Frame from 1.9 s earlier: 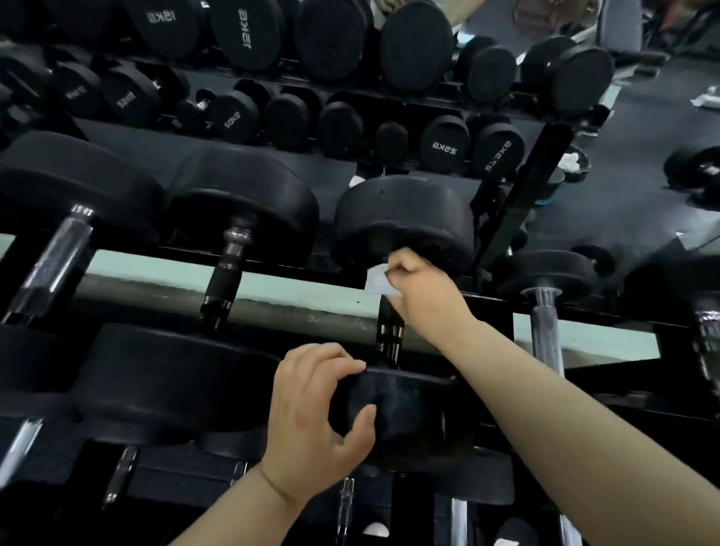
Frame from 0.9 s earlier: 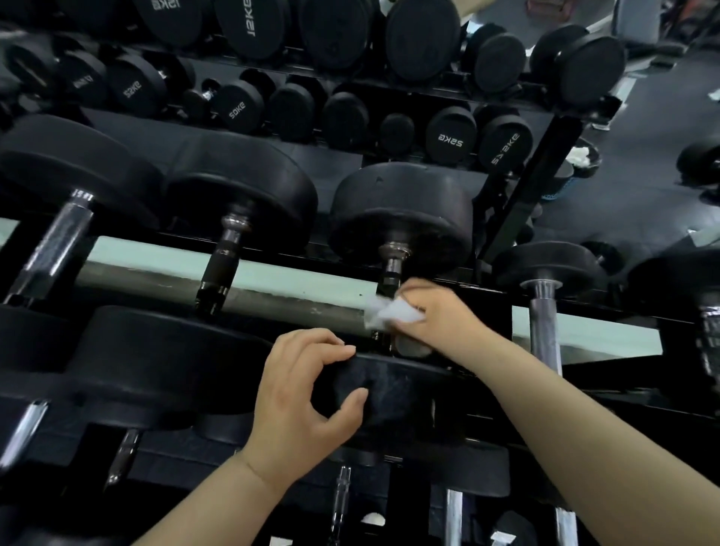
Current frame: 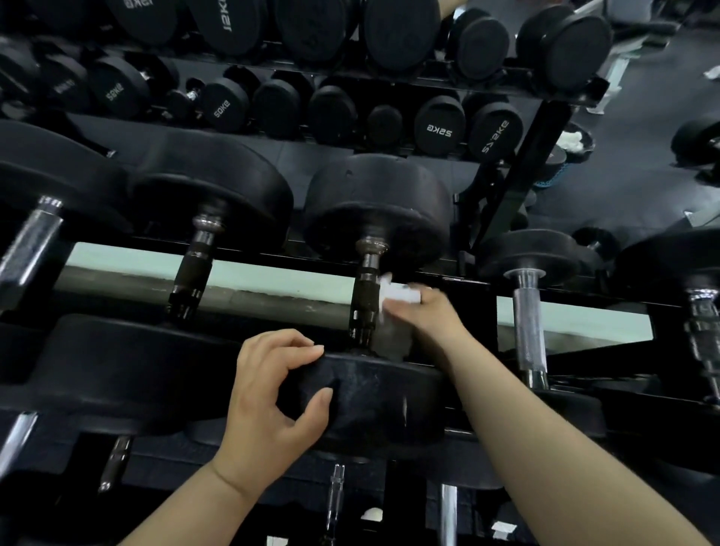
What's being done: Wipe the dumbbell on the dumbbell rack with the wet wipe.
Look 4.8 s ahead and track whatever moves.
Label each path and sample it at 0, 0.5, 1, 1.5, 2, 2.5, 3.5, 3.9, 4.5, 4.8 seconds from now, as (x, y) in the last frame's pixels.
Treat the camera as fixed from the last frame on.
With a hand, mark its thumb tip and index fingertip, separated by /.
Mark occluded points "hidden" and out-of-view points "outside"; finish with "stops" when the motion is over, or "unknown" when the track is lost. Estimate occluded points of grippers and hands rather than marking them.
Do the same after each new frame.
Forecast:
white wet wipe: (396, 297) (374, 309) (351, 304) (355, 302) (320, 299) (344, 277) (348, 314) (349, 314) (347, 304) (356, 314)
left hand: (330, 382)/(329, 347) (329, 381)/(328, 346) (328, 380)/(323, 344) (335, 380)/(329, 355) (303, 284)/(289, 292) (364, 256)/(348, 276) (345, 314)/(356, 306) (365, 300)/(364, 300) (353, 300)/(367, 283) (358, 303)/(371, 282)
right hand: (380, 302)/(385, 301) (368, 314)/(380, 320) (361, 317)/(358, 319) (346, 298)/(337, 298) (376, 295)/(369, 277) (413, 329)/(393, 346) (412, 336)/(391, 354) stops

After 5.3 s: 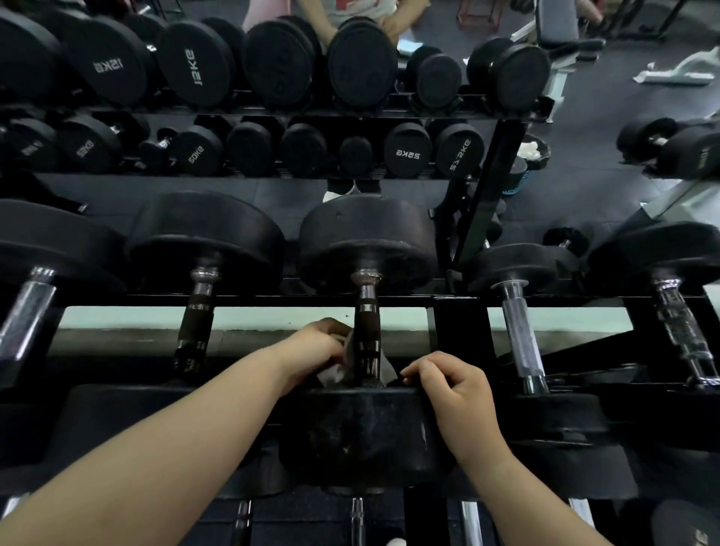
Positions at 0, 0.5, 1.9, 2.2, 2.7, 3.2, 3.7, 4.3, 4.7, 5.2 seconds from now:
white wet wipe: (351, 362) (342, 332) (276, 339) (132, 360) (221, 340) (199, 313) (180, 322) (178, 309) (181, 303) (179, 314)
left hand: (343, 358)/(360, 340) (340, 322)/(355, 309) (239, 325)/(253, 313) (79, 331)/(70, 326) (95, 378)/(90, 366) (80, 387)/(92, 380) (48, 410)/(109, 377) (63, 408)/(86, 376) (57, 409)/(83, 371) (68, 399)/(93, 376)
right hand: (417, 362)/(401, 384) (416, 363)/(401, 386) (317, 334)/(313, 307) (157, 346)/(135, 341) (224, 328)/(220, 314) (197, 293)/(197, 290) (178, 335)/(175, 320) (174, 322)/(184, 324) (180, 314)/(186, 312) (191, 338)/(174, 333)

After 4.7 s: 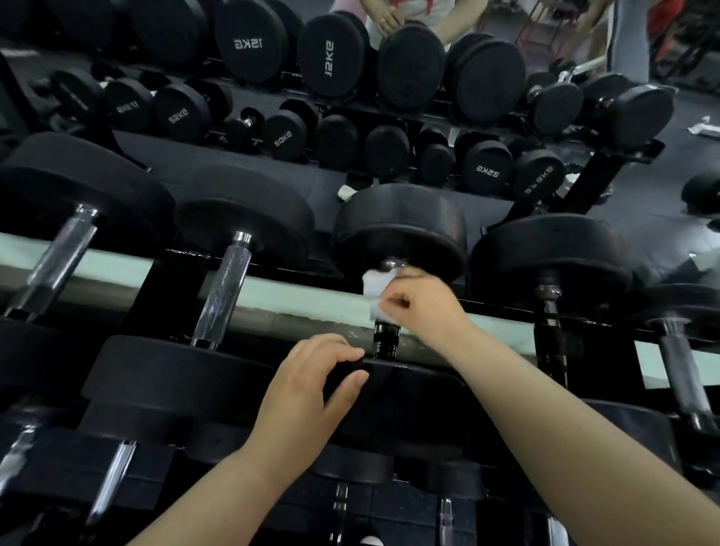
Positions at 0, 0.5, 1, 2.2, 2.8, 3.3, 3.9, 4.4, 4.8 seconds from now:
white wet wipe: (380, 290) (390, 302) (399, 324) (398, 332) (401, 320) (323, 298) (380, 338) (377, 327) (376, 298)
left hand: (365, 377)/(367, 344) (373, 369)/(369, 350) (370, 366)/(367, 350) (369, 372)/(370, 353) (369, 314)/(375, 261) (330, 274)/(328, 280) (381, 321)/(375, 317) (390, 300)/(385, 294) (380, 291)/(383, 286)
right hand: (381, 301)/(381, 300) (389, 325)/(396, 320) (394, 330)/(406, 331) (388, 329)/(401, 331) (402, 302)/(407, 306) (423, 336)/(406, 347) (432, 340)/(422, 336) (432, 344)/(418, 350) (435, 347)/(421, 347)

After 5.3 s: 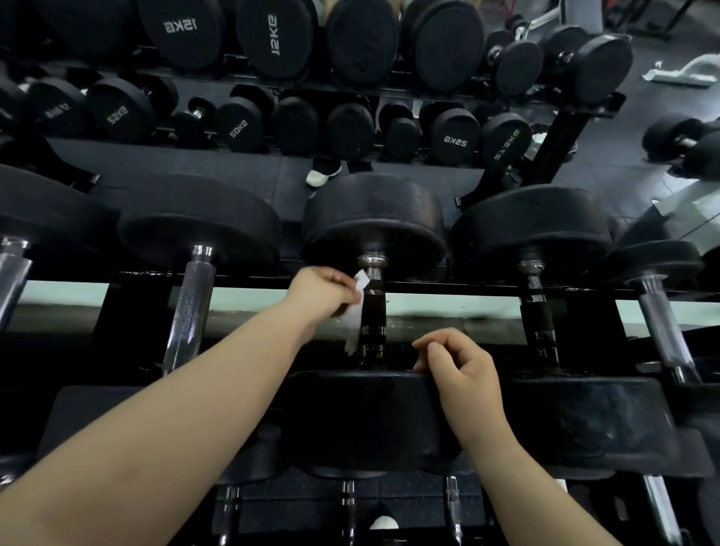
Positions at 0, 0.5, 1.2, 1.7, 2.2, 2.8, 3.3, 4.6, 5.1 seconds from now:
white wet wipe: (353, 304) (349, 306) (350, 345) (337, 338) (277, 370) (186, 388) (185, 278) (182, 302) (174, 332)
left hand: (359, 297)/(358, 289) (359, 280)/(364, 282) (352, 324)/(359, 328) (330, 312)/(339, 315) (238, 339)/(244, 360) (35, 414)/(35, 401) (78, 389)/(103, 376) (84, 385)/(82, 380) (80, 386)/(82, 380)
right hand: (424, 343)/(409, 352) (423, 344)/(408, 350) (426, 346)/(415, 361) (424, 343)/(421, 368) (284, 349)/(292, 303) (193, 378)/(183, 361) (194, 278)/(189, 263) (166, 326)/(172, 306) (167, 345)/(157, 342)

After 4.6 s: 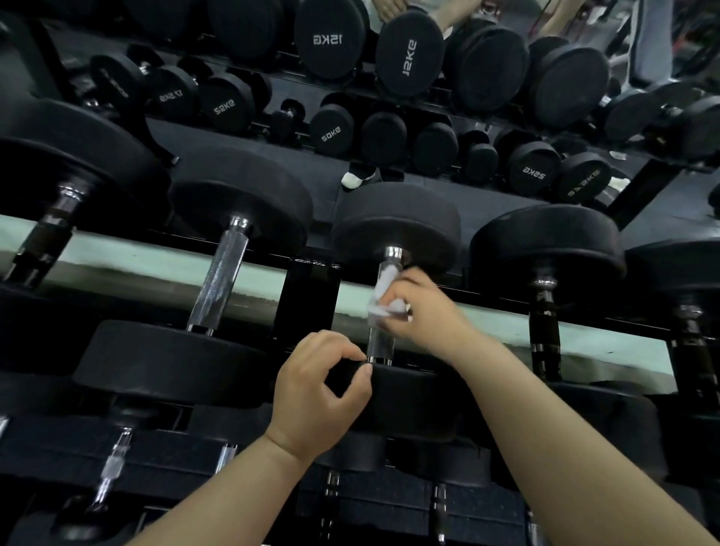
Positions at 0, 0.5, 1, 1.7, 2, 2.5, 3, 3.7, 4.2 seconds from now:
white wet wipe: (388, 297) (382, 323) (396, 341) (398, 301) (404, 332) (347, 312) (374, 278) (378, 290) (367, 313)
left hand: (365, 360)/(364, 355) (362, 360)/(362, 355) (356, 359)/(364, 353) (358, 359)/(368, 357) (359, 359)/(374, 350) (333, 300)/(326, 306) (385, 284)/(374, 287) (377, 288)/(380, 280) (365, 311)/(376, 301)
right hand: (375, 317)/(374, 299) (376, 334)/(367, 330) (380, 329)/(389, 330) (388, 284)/(389, 285) (398, 324)/(400, 327) (410, 320)/(402, 316) (424, 351)/(410, 356) stops

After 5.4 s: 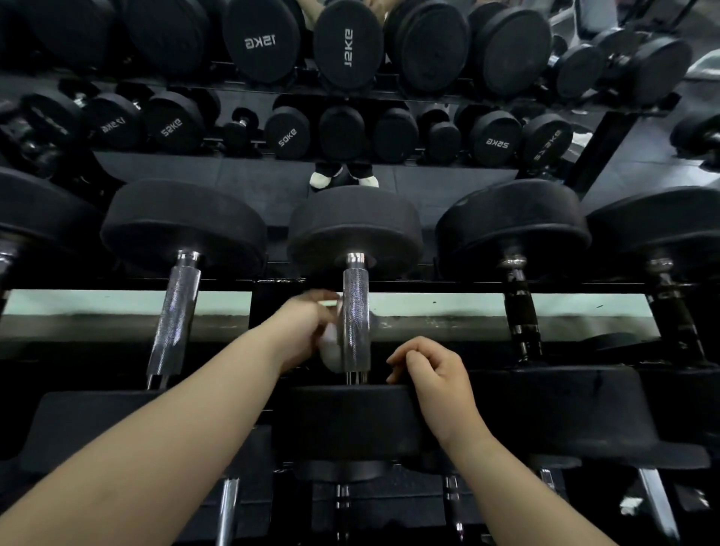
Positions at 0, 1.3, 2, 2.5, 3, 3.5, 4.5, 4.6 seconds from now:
white wet wipe: (333, 340) (313, 335) (221, 383) (178, 273) (157, 304) (158, 279) (183, 309) (189, 299)
left hand: (335, 324)/(346, 302) (305, 322)/(303, 288) (132, 377)/(124, 388) (66, 394)/(99, 384) (74, 393)/(88, 377) (74, 392)/(76, 374) stops
right hand: (405, 355)/(386, 368) (405, 356)/(392, 362) (209, 352)/(210, 350) (181, 250)/(165, 250) (156, 314)/(164, 318) (151, 287)/(171, 290) (167, 287)/(175, 287) (180, 281)/(177, 275)

